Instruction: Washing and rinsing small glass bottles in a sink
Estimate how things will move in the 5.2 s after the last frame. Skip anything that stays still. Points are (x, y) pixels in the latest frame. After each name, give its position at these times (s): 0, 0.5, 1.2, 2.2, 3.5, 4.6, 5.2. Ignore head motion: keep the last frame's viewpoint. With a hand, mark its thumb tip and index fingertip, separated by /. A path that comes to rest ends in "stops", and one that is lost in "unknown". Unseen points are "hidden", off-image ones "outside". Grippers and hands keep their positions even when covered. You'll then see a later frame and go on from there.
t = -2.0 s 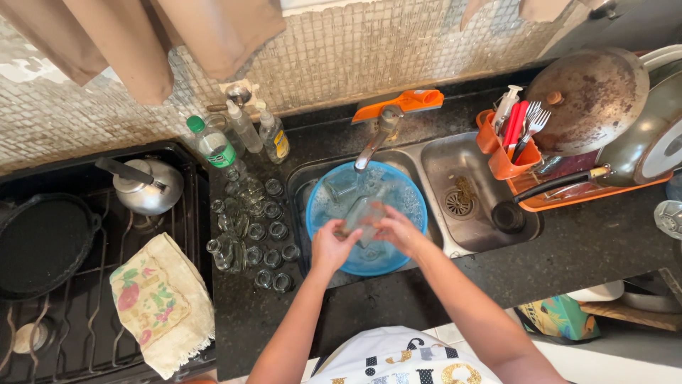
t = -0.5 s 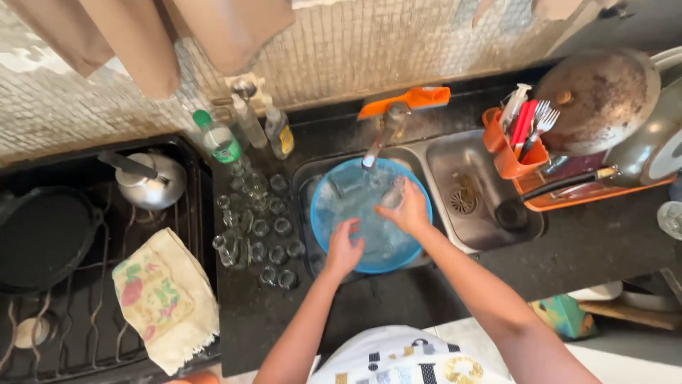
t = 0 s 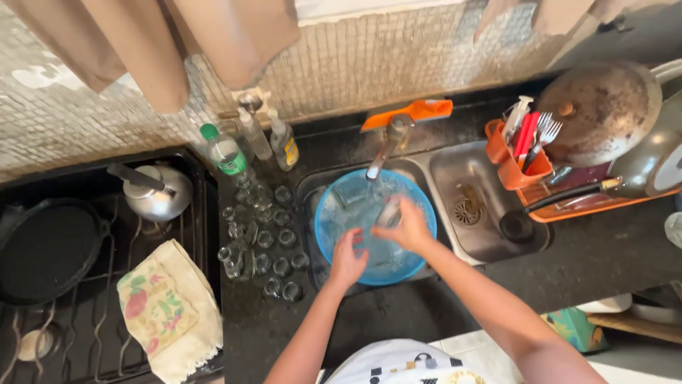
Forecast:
small flat clear glass bottle: (389, 213) (366, 197) (350, 192) (360, 212) (390, 181) (373, 200) (372, 202)
left hand: (366, 251)/(360, 230) (373, 199)/(359, 193) (355, 199)/(340, 194) (372, 229)/(354, 215) (391, 195)/(385, 169) (356, 271)/(358, 264) (356, 273)/(357, 268)
right hand: (369, 230)/(390, 203) (396, 205)/(370, 222) (368, 191)/(357, 197) (354, 206)/(366, 187) (391, 221)/(369, 237) (364, 213)/(370, 194) (363, 211)/(367, 192)

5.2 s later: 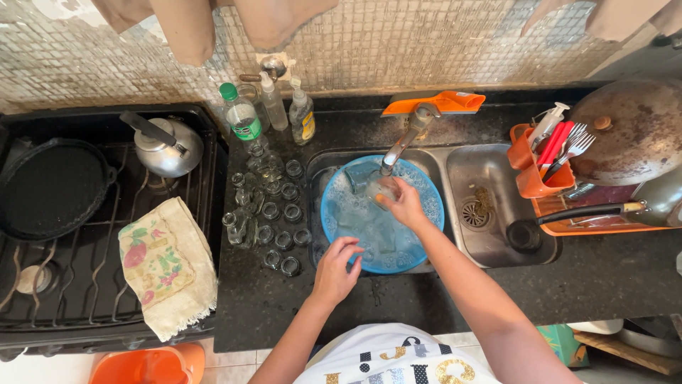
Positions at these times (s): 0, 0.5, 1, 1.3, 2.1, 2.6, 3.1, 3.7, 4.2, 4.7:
small flat clear glass bottle: (385, 189) (384, 190) (399, 196) (398, 205) (385, 211) (403, 169) (420, 164) (402, 209) (369, 194) (378, 194)
left hand: (359, 257)/(361, 253) (360, 258)/(362, 256) (368, 253)/(372, 247) (369, 252)/(372, 246) (381, 246)/(361, 205) (412, 195)/(402, 144) (424, 190)/(417, 141) (417, 229)/(401, 187) (372, 219)/(358, 209) (379, 212)/(366, 201)
right hand: (374, 197)/(381, 178) (375, 198)/(381, 179) (391, 211)/(398, 189) (388, 215)/(394, 195) (387, 213)/(392, 202) (404, 215)/(373, 229) (406, 216)/(379, 224) (421, 199)/(396, 212) (369, 172)/(367, 171) (373, 177)/(373, 169)

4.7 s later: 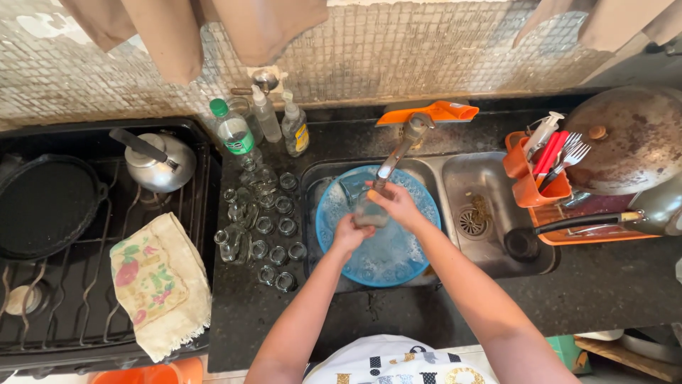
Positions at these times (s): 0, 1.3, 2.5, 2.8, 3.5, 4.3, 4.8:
small flat clear glass bottle: (372, 208) (387, 205) (366, 211) (370, 206) (372, 203) (380, 201) (381, 198)
left hand: (374, 225)/(360, 214) (386, 217)/(395, 193) (378, 240)/(349, 206) (383, 233)/(360, 201) (384, 227)/(362, 198) (386, 226)/(379, 175) (386, 225)/(380, 173)
right hand: (365, 193)/(365, 185) (376, 206)/(366, 213) (369, 205)/(365, 188) (366, 209)/(367, 178) (368, 205)/(367, 175) (388, 206)/(363, 210) (387, 201)/(364, 206)

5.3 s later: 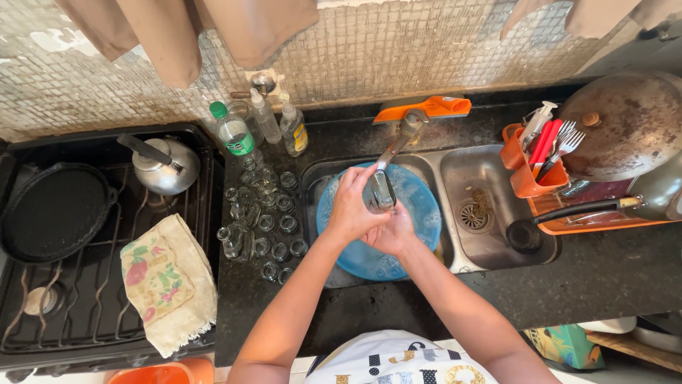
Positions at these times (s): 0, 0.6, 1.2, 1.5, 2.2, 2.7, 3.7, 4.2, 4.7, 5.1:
small flat clear glass bottle: (382, 191) (377, 197) (373, 194) (373, 194) (372, 204) (381, 205) (372, 195) (369, 202) (379, 199) (378, 205)
left hand: (387, 217)/(377, 165) (372, 250)/(354, 222) (369, 248)/(361, 229) (369, 249)/(361, 230) (392, 226)/(366, 180) (388, 223)/(361, 191) (356, 233)/(359, 227) (361, 237)/(352, 223) (393, 220)/(366, 193) (395, 225)/(365, 196)
right hand: (386, 195)/(365, 202) (372, 208)/(378, 194) (371, 202)/(375, 185) (369, 200)/(374, 183) (390, 205)/(376, 215) (401, 197)/(389, 201) (368, 199)/(376, 187) (373, 199)/(376, 190) (390, 206)/(375, 212) (391, 202)/(379, 205)

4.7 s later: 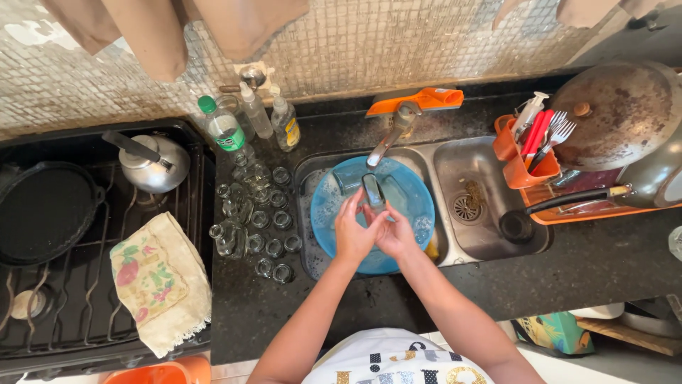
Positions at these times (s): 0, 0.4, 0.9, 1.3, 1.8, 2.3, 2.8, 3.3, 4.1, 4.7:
small flat clear glass bottle: (373, 193) (373, 199) (363, 206) (359, 230) (300, 258) (235, 286) (238, 282) stops
small flat clear glass bottle: (377, 256) (377, 256) (377, 256) (379, 247) (380, 241) (417, 199) (428, 201) (435, 191) (391, 212) (390, 210)
left hand: (387, 215)/(360, 187) (390, 219)/(359, 191) (367, 224)/(351, 197) (364, 232)/(354, 232) (316, 270)/(286, 256) (255, 281)/(226, 288) (255, 277)/(227, 284) (280, 299)/(250, 313) (337, 286)/(324, 267) (340, 274)/(335, 258)
right hand: (384, 201)/(369, 207) (385, 197)/(373, 199) (382, 206)/(375, 187) (375, 226)/(383, 220) (362, 246)/(384, 220) (407, 184)/(401, 217) (415, 189)/(406, 220) (417, 178)/(406, 205) (373, 233)/(399, 190) (375, 231)/(400, 192)

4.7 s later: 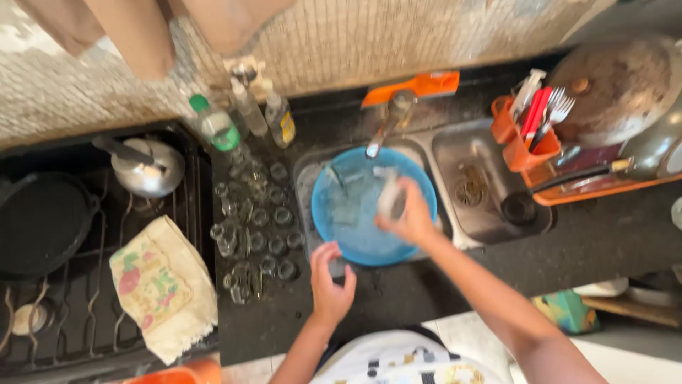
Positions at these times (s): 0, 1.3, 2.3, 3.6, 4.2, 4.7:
small flat clear glass bottle: (391, 197) (393, 190) (364, 189) (359, 194) (368, 179) (368, 187)
left hand: (344, 265)/(338, 250) (361, 212)/(363, 213) (352, 204)/(349, 204) (359, 221)/(344, 200) (360, 236)/(353, 221) (358, 237)/(350, 221)
right hand: (376, 221)/(399, 181) (404, 176)/(385, 181) (362, 179)/(360, 166) (355, 182)/(359, 175) (358, 193)/(368, 161) (359, 194)/(372, 172)

